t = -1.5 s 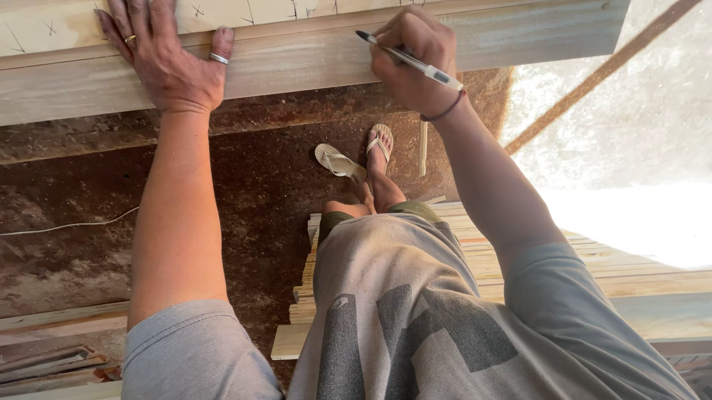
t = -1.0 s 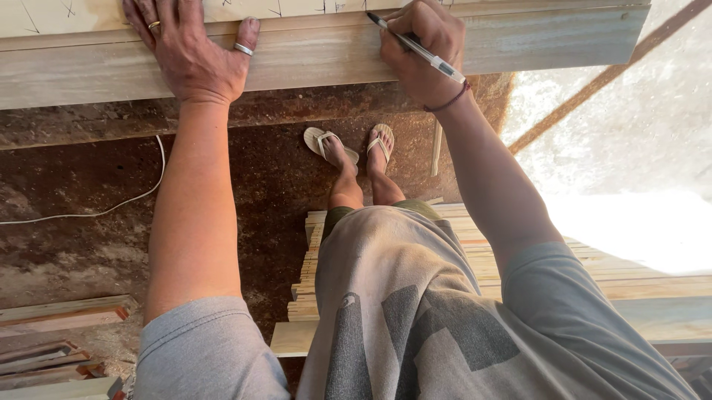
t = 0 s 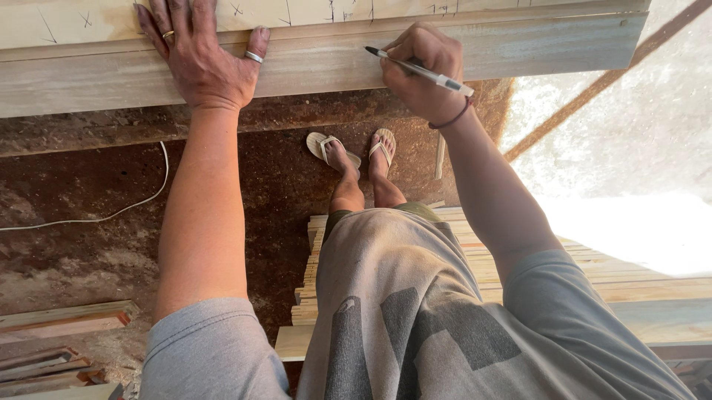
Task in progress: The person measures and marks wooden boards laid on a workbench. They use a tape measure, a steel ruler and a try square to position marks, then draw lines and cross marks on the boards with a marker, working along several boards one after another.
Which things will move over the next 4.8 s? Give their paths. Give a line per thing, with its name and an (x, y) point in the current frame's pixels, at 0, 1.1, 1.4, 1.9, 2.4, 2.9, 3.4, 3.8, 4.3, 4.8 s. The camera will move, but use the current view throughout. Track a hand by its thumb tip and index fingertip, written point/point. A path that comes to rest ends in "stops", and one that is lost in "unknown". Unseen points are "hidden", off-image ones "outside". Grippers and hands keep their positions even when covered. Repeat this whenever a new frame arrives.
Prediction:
white marker pen with black tip: (421, 71) (398, 61) (394, 63) (385, 62) (381, 62) (371, 66) (323, 67) (321, 68) (341, 67) (299, 108)
left hand: (266, 30)/outside (260, 32)/outside (255, 32)/outside (253, 33)/outside (253, 35)/outside (249, 38)/outside (249, 37)/outside (249, 38)/outside (252, 40)/outside (102, 51)/outside
right hand: (387, 56)/(403, 60) (367, 46)/(378, 50) (363, 48)/(374, 51) (354, 44)/(366, 48) (349, 45)/(362, 48) (337, 49)/(348, 53) (292, 51)/(304, 52) (292, 52)/(305, 55) (310, 57)/(320, 57) (268, 93)/(279, 94)

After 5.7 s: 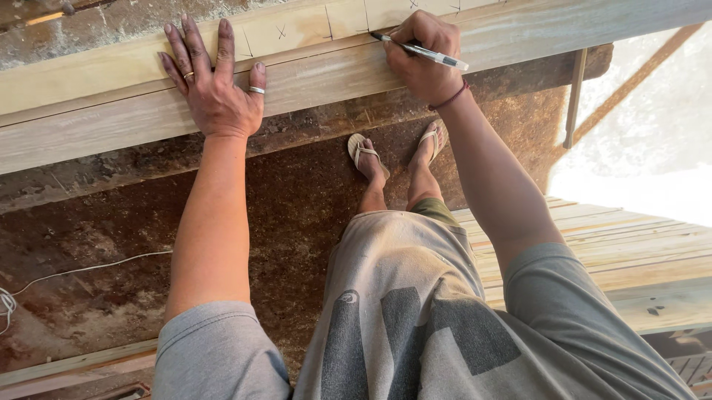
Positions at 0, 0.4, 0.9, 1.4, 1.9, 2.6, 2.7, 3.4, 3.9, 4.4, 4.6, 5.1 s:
white marker pen with black tip: (419, 50) (419, 50) (390, 62) (382, 59) (380, 59) (312, 80) (307, 78) (308, 77) (314, 73) (384, 116) (357, 138) (84, 147)
left hand: (259, 62)/(227, 18) (259, 61)/(226, 17) (257, 61)/(227, 16) (260, 62)/(227, 16) (260, 60)/(225, 15) (247, 60)/(211, 15) (249, 70)/(212, 16) (256, 70)/(216, 16) (256, 71)/(216, 17) (154, 112)/(86, 89) (73, 168)/(8, 158) outside
right hand: (389, 41)/(404, 42) (389, 43)/(404, 44) (359, 54)/(372, 54) (353, 51)/(367, 52) (353, 50)/(367, 52) (282, 75)/(295, 73) (278, 70)/(289, 69) (279, 67)/(291, 67) (282, 67)/(293, 65) (352, 115)/(361, 111) (324, 135)/(333, 130) (55, 145)/(63, 142)

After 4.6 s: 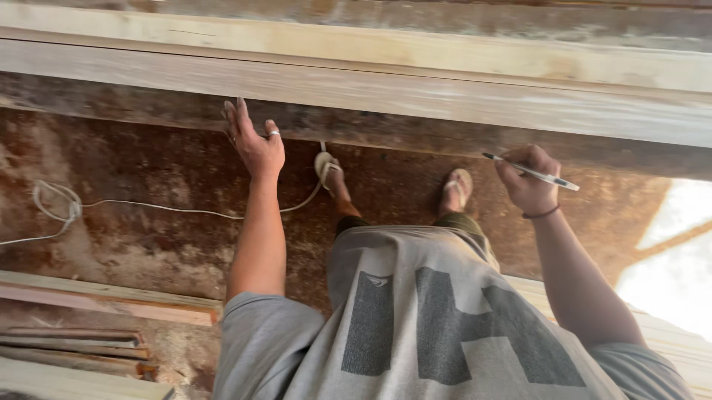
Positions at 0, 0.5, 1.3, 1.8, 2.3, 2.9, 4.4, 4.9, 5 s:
white marker pen with black tip: (532, 172) (303, 105) (274, 83) (277, 83) (274, 84) (263, 94) (218, 77) (270, 89) (271, 87)
left hand: (270, 120)/(238, 95) (158, 65)/(132, 40) (158, 36)/(150, 11) (157, 35)/(150, 15) (154, 35)/(147, 15) (153, 33)/(148, 13) (152, 34)/(138, 8) (154, 33)/(146, 15) (153, 33)/(146, 14)
right hand: (500, 161)/(509, 159) (280, 97)/(288, 97) (259, 68)/(263, 70) (262, 68)/(266, 71) (260, 68)/(264, 72) (247, 79)/(251, 86) (203, 64)/(209, 67) (256, 74)/(258, 80) (259, 72)/(260, 77)

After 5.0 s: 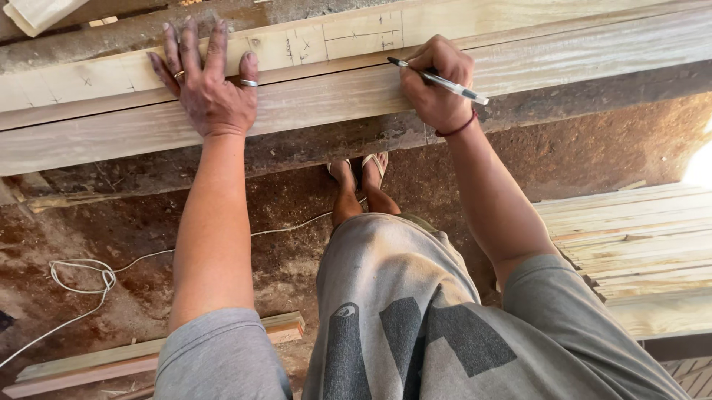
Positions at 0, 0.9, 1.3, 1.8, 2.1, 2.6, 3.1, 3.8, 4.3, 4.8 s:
white marker pen with black tip: (438, 80) (436, 83) (436, 84) (450, 88) (411, 130) (365, 137) (355, 98) (349, 97) (334, 135) (317, 100)
left hand: (251, 49)/(222, 24) (249, 51)/(221, 26) (249, 51)/(222, 28) (252, 52)/(225, 26) (256, 54)/(225, 27) (254, 54)/(227, 29) (257, 57)/(229, 27) (252, 55)/(223, 26) (217, 56)/(181, 19) (115, 78)/(95, 46)
right hand: (413, 64)/(420, 71) (412, 63)/(423, 71) (412, 65)/(422, 71) (419, 75)/(430, 84) (381, 121)/(390, 126) (338, 134)/(347, 133) (330, 82)/(340, 85) (322, 83)/(333, 88) (308, 129)/(316, 129) (291, 81)/(299, 85)

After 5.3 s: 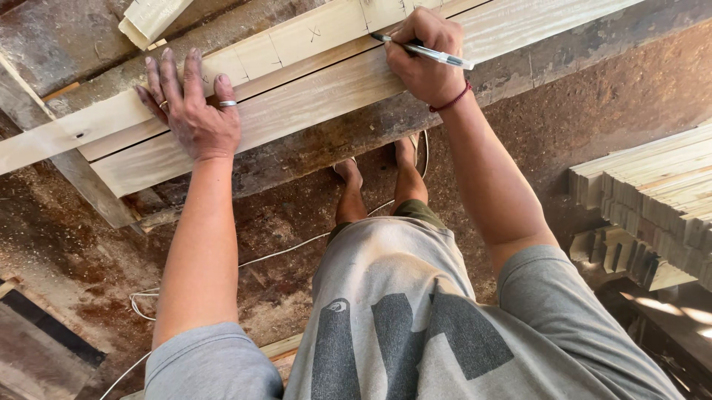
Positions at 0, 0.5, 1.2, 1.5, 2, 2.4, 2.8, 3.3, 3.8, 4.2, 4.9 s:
white marker pen with black tip: (422, 50) (421, 51) (339, 80) (333, 81) (327, 83) (306, 94) (296, 93) (295, 93) (324, 116) (264, 113) (233, 117)
left hand: (219, 73)/(197, 53) (218, 76)/(197, 55) (225, 70)/(200, 48) (223, 72)/(198, 48) (219, 74)/(193, 50) (221, 73)/(193, 47) (222, 71)/(194, 45) (219, 71)/(193, 46) (202, 76)/(173, 39) (117, 111)/(92, 83) (129, 111)/(111, 89)
right hand: (391, 43)/(407, 44) (392, 42)/(408, 45) (307, 71)/(319, 72) (303, 73)/(316, 75) (300, 76)/(312, 77) (278, 88)/(288, 89) (268, 88)/(278, 88) (267, 89)/(279, 89) (291, 117)/(301, 113) (232, 109)/(241, 106) (206, 111)/(216, 110)

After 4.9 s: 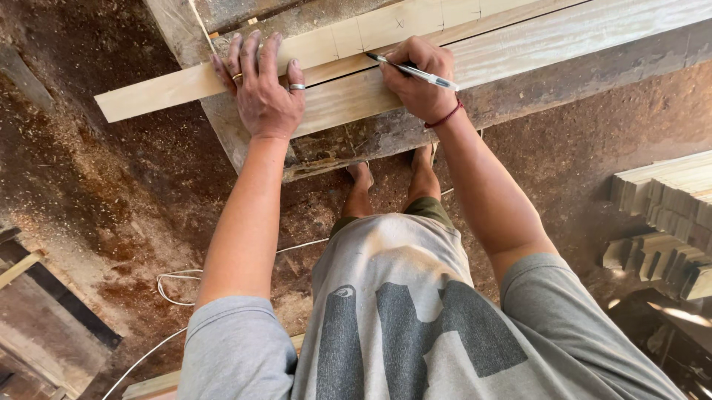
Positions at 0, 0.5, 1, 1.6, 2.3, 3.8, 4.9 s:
white marker pen with black tip: (412, 71) (411, 72) (407, 81) (388, 80) (397, 105) outside (351, 96)
long thin marked wooden strip: (328, 43) (328, 43) (328, 43) (328, 43) (344, 38) outside outside
left hand: (292, 60)/(274, 38) (291, 61)/(273, 39) (291, 59)/(272, 38) (295, 60)/(277, 37) (295, 58)/(277, 34) (197, 96)/(170, 105) (221, 145)/(224, 156)
right hand: (384, 63)/(397, 62) (383, 64)/(395, 64) (374, 73)/(389, 74) (361, 69)/(373, 72) (362, 99)/(375, 100) outside (310, 102)/(317, 104)

